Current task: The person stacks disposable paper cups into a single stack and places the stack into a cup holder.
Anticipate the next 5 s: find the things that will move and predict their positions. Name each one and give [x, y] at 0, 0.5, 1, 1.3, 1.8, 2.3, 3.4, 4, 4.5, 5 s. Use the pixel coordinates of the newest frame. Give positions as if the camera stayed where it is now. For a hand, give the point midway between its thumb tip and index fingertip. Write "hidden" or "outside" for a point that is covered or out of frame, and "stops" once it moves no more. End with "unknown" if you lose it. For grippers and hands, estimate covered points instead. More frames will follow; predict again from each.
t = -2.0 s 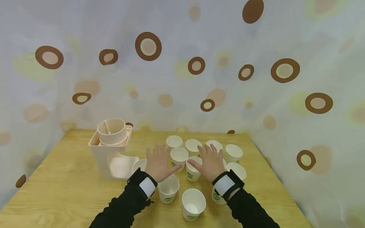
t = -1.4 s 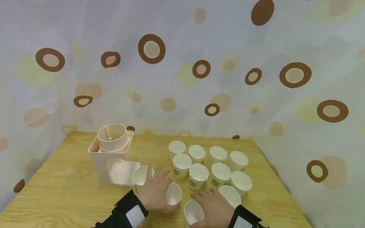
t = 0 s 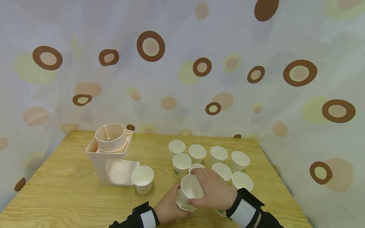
white paper cup with green logo: [192, 190] [188, 195] [185, 196] [185, 196] [184, 197] [184, 198] [188, 195] stops
white paper cup with green logo: [222, 212] [222, 212] [222, 212] [222, 212] [222, 212] [222, 212] [226, 203] [221, 200] [218, 190] [211, 179]
right hand: [194, 184] [190, 190] [188, 193] [187, 192] [187, 195] [187, 196] [226, 195] [222, 193] [218, 181] [212, 170]

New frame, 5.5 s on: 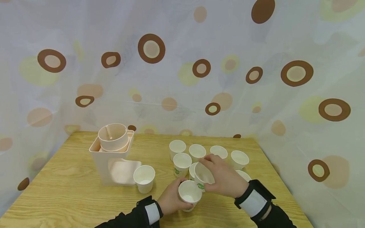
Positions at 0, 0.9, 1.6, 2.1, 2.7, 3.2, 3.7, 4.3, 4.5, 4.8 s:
white paper cup with green logo: [190, 193] [185, 196] [185, 198] [185, 198] [184, 199] [184, 199] hidden hidden hidden hidden
white paper cup with green logo: [204, 175] [193, 182] [191, 184] [190, 186] [190, 187] [189, 188] [189, 189] [188, 191] stops
right hand: [205, 170] [195, 176] [193, 178] [192, 180] [192, 181] [191, 182] [190, 184] [189, 186] stops

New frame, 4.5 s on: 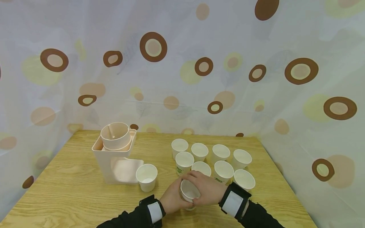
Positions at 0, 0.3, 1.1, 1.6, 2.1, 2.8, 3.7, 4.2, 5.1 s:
white paper cup with green logo: [244, 180] [244, 180] [244, 180] [244, 180] [239, 184] [239, 184] [240, 176] [234, 176] [210, 176]
right hand: [191, 186] [191, 187] [191, 187] [194, 183] [234, 168] [241, 175] [240, 167] [234, 167] [211, 168]

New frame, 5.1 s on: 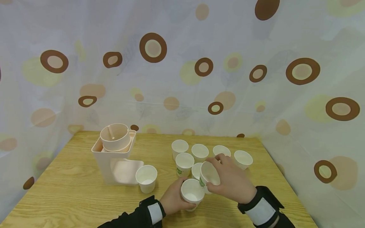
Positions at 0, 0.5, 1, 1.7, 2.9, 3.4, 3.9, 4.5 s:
white paper cup with green logo: [192, 192] [187, 194] [186, 197] hidden hidden hidden hidden hidden
white paper cup with green logo: [209, 177] [196, 181] [192, 186] [189, 188] [190, 190] [190, 191] [193, 190] [193, 191]
right hand: [211, 170] [197, 176] [193, 179] [191, 182] [191, 186] [191, 188] [204, 173] [222, 168]

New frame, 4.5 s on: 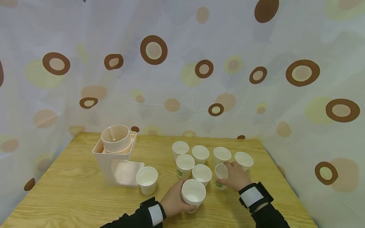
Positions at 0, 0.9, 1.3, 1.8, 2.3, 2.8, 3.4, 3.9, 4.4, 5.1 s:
white paper cup with green logo: [221, 177] [223, 184] [219, 183] [215, 182] [215, 178] [204, 177] [197, 182] [196, 185] [194, 185] [192, 187]
right hand: [223, 170] [225, 176] [222, 176] [218, 174] [216, 170] [206, 170] [199, 176] [198, 178] [196, 179] [194, 182]

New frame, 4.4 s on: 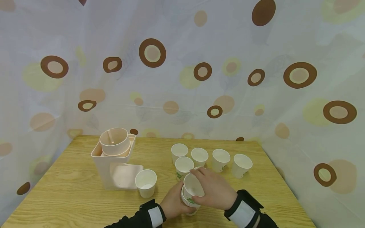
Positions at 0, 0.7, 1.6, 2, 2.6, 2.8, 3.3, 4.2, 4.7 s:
white paper cup with green logo: [241, 165] [241, 165] [241, 165] [241, 165] [241, 165] [241, 165] [238, 165] [238, 173] [235, 177]
right hand: [195, 182] [193, 184] [193, 189] [193, 189] [232, 151] [240, 152] [242, 155] [240, 164] [235, 167]

